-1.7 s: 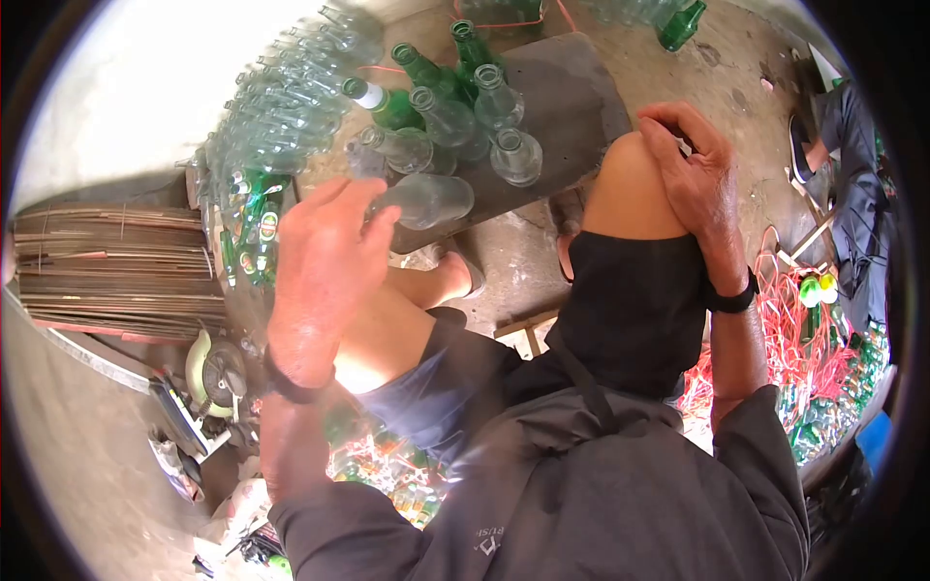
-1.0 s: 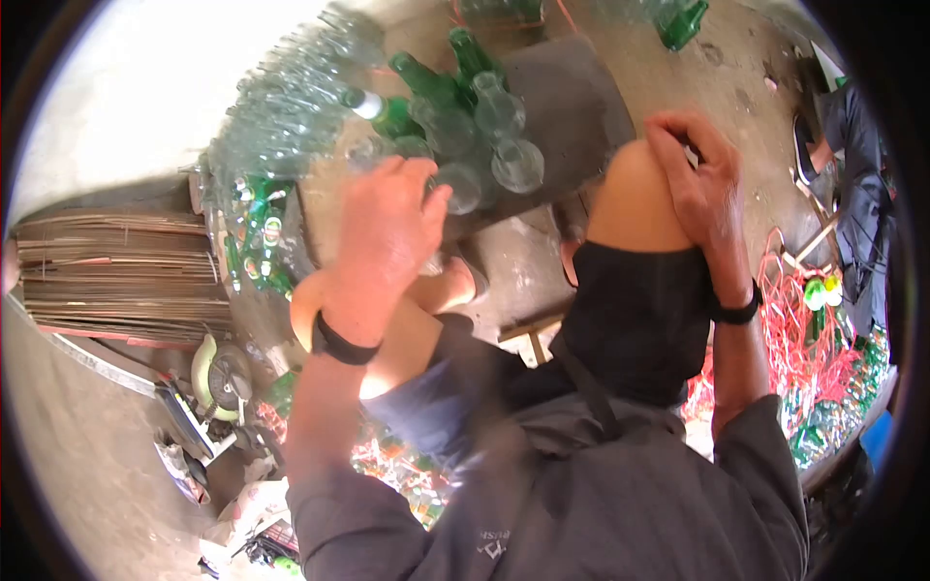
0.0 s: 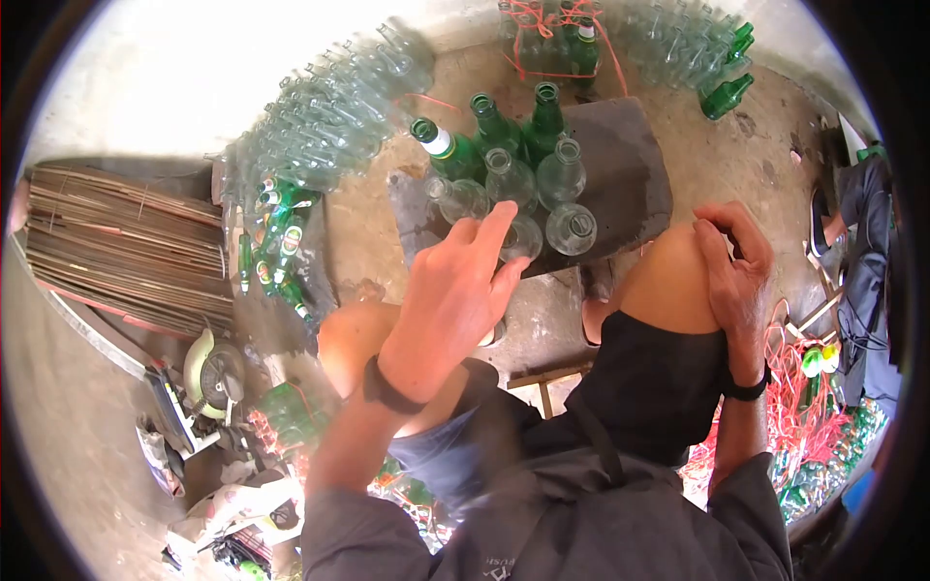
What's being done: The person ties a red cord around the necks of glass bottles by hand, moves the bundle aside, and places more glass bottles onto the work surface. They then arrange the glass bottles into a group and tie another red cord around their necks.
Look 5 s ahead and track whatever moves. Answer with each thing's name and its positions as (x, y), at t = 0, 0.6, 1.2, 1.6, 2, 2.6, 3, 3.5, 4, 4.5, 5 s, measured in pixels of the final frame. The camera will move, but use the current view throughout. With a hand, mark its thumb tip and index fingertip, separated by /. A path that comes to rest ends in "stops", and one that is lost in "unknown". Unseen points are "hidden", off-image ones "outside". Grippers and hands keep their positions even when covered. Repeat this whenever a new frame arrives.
clear glass bottle: hidden hidden hidden hidden (406, 63) (412, 72) (424, 83) (426, 85) (393, 96) (336, 217) (368, 257)
clear glass bottle: hidden hidden hidden hidden (411, 44) (414, 50) (417, 58) (418, 62) (376, 62) (306, 208) (348, 232)
left hand: (513, 263)/(507, 216) (351, 107)/(345, 95) (393, 44)/(376, 23) (398, 40)/(384, 24) (393, 37)/(382, 28) (395, 41)/(384, 41) (407, 49)/(392, 52) (410, 47)/(395, 50) (357, 45)/(339, 42) (285, 169)/(269, 169) (339, 227)/(327, 229)
right hand: (707, 223)/(704, 218) (708, 220)/(705, 219) (715, 211)/(709, 204) (697, 188)/(701, 190) (695, 182)/(702, 188) (706, 195)/(708, 196) (706, 196)/(705, 193) (706, 209)/(699, 194) (708, 222)/(704, 212) (699, 222)/(693, 211) (707, 218)/(702, 208)

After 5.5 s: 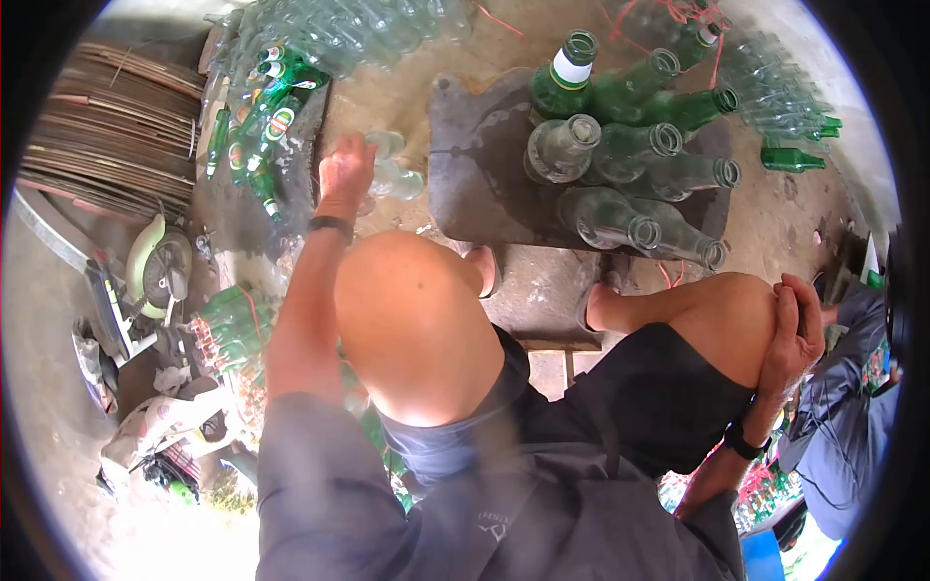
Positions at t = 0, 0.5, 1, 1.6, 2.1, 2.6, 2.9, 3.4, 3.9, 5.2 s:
clear glass bottle: (397, 180) (399, 184) (397, 178) (397, 178) (397, 178) (397, 178) (398, 177) (401, 189) (354, 209) (553, 242)
left hand: (376, 147)/(364, 141) (380, 158)/(367, 150) (379, 153)/(366, 142) (377, 144)/(365, 125) (375, 146)/(364, 124) (374, 144)/(362, 117) (380, 147)/(368, 138) (379, 175)/(367, 178) (301, 185)/(288, 186) (568, 219)/(543, 210)

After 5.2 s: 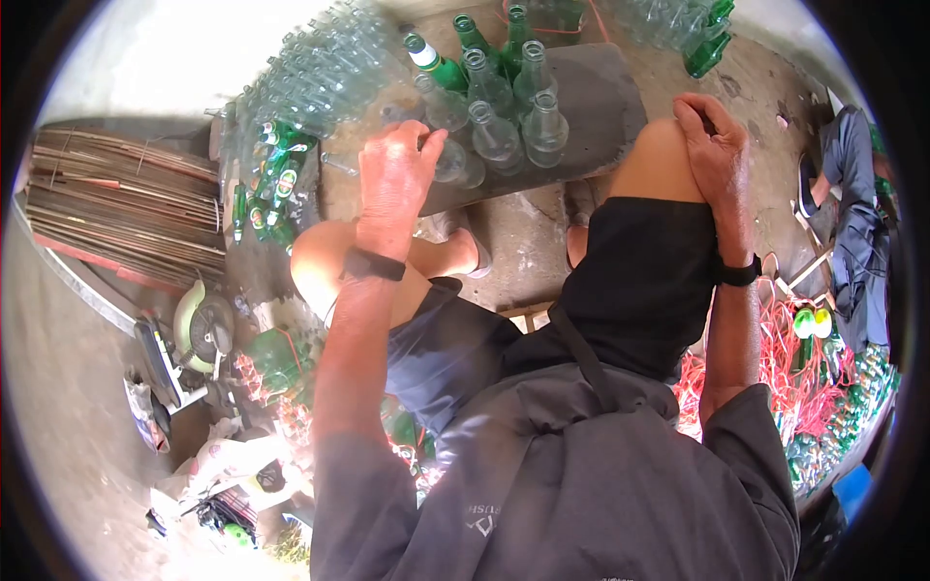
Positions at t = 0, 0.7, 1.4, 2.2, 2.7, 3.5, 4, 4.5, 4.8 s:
left hand: (440, 134)/(424, 137) (451, 126)/(430, 116) (404, 134)/(390, 128) (409, 125)/(433, 115) (420, 119)/(441, 112) (414, 123)/(427, 116) (428, 126)/(439, 120) (397, 149)/(398, 151) (361, 163)/(367, 183)
right hand: (681, 105)/(679, 100) (690, 110)/(688, 104) (633, 39)/(608, 47) (575, 65)/(554, 69) (561, 73)/(543, 70) (556, 73)/(538, 68) (566, 70)/(563, 70) (648, 68)/(638, 63) (790, 191)/(785, 181)

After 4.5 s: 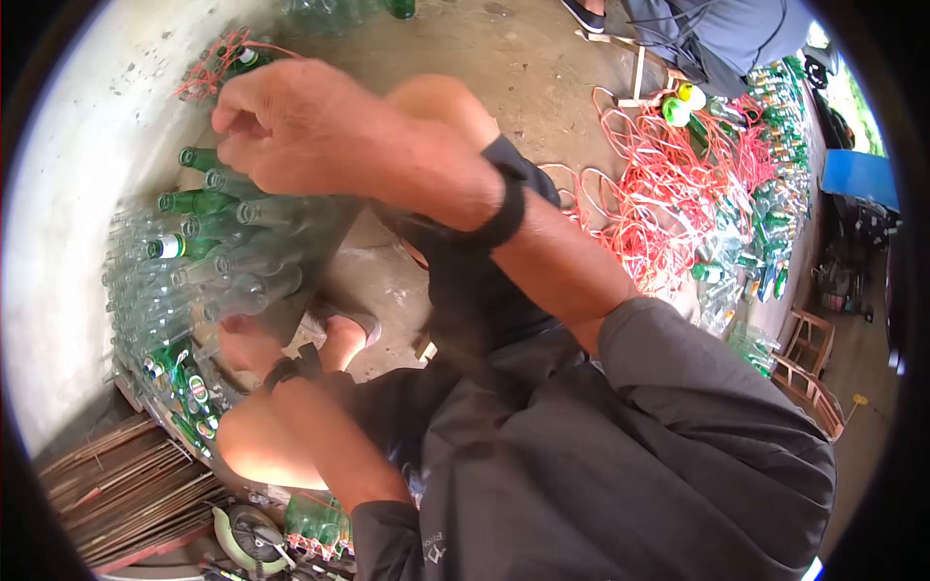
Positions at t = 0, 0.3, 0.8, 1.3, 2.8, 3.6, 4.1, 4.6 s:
red cord: hidden hidden (544, 194) (544, 194) (462, 171) (461, 170) (458, 168) (488, 107)
left hand: (227, 314)/(231, 314) (210, 355)/(226, 366) (207, 366)/(219, 370) (221, 359)/(236, 365) (262, 346)/(271, 342) (274, 333)/(281, 331) (282, 331)/(288, 329) (293, 314)/(299, 309)
right hand: (244, 134)/(243, 132) (493, 50)/(486, 43) (562, 197)/(555, 190) (525, 214)/(515, 200) (497, 201)/(497, 196) (490, 195)/(493, 196) (489, 192)/(488, 191) (507, 123)/(509, 127)

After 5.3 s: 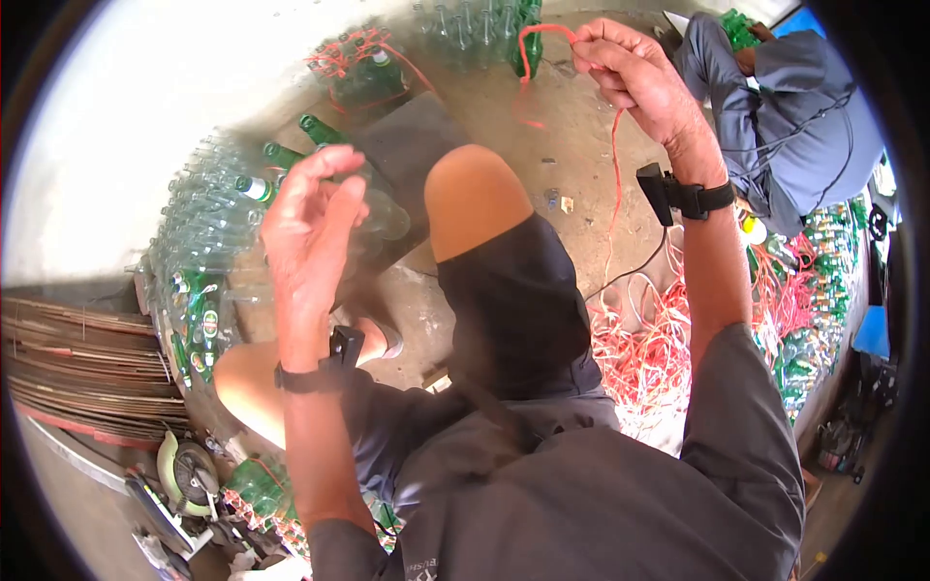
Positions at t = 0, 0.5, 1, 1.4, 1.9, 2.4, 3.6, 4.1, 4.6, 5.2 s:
red cord: (559, 31) (348, 15) (407, 103) (415, 108) (368, 133) (271, 158) (285, 224) (292, 227) (471, 222) (480, 219)
left hand: (353, 182)/(347, 150) (382, 100)/(377, 88) (343, 238)/(351, 234) (335, 273)/(342, 274) (284, 285)/(298, 284) (191, 277)/(206, 276) (279, 237)/(281, 239) (293, 242)/(297, 244) (297, 245)/(303, 248) (312, 271)/(318, 276)
right hand: (585, 49)/(575, 48) outside (480, 28)/(481, 31) (505, 20)/(512, 26) (467, 5)/(471, 8) (365, 44)/(367, 44) (380, 130)/(387, 127) (402, 164)/(408, 165) (401, 170)/(406, 169) (390, 158)/(390, 160)

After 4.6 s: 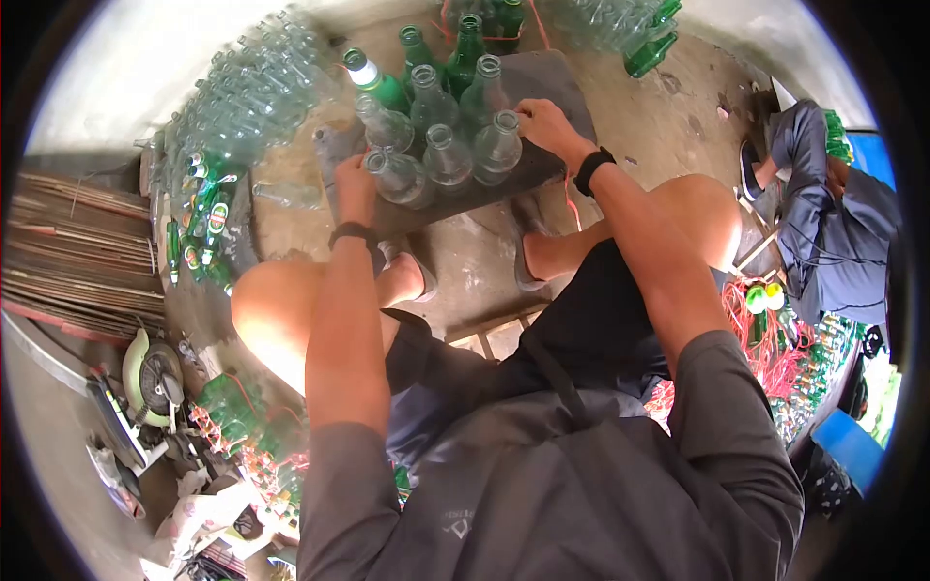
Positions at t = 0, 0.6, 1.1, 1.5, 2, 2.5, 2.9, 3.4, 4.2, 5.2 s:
red cord: (568, 196) (573, 195) (571, 190) (508, 110) (515, 113) (520, 110) (521, 112) (518, 129) (521, 136) (520, 148)
left hand: (369, 154)/(372, 159) (372, 187)/(375, 195) (391, 204)/(402, 209) (409, 215)/(420, 214) (442, 217)/(451, 213) (480, 207)/(485, 203) (507, 194)/(512, 193) (507, 181)/(517, 179) (524, 168)/(535, 166) (529, 170)/(528, 168)
right hand: (514, 116)/(516, 116) (508, 99)/(502, 101) (508, 102)/(506, 102) (513, 115)/(511, 113) (529, 138)/(528, 143) (538, 140)/(540, 140) (545, 143)/(548, 150) (549, 180)/(560, 192) (567, 209)/(569, 208) (540, 175)/(536, 176)

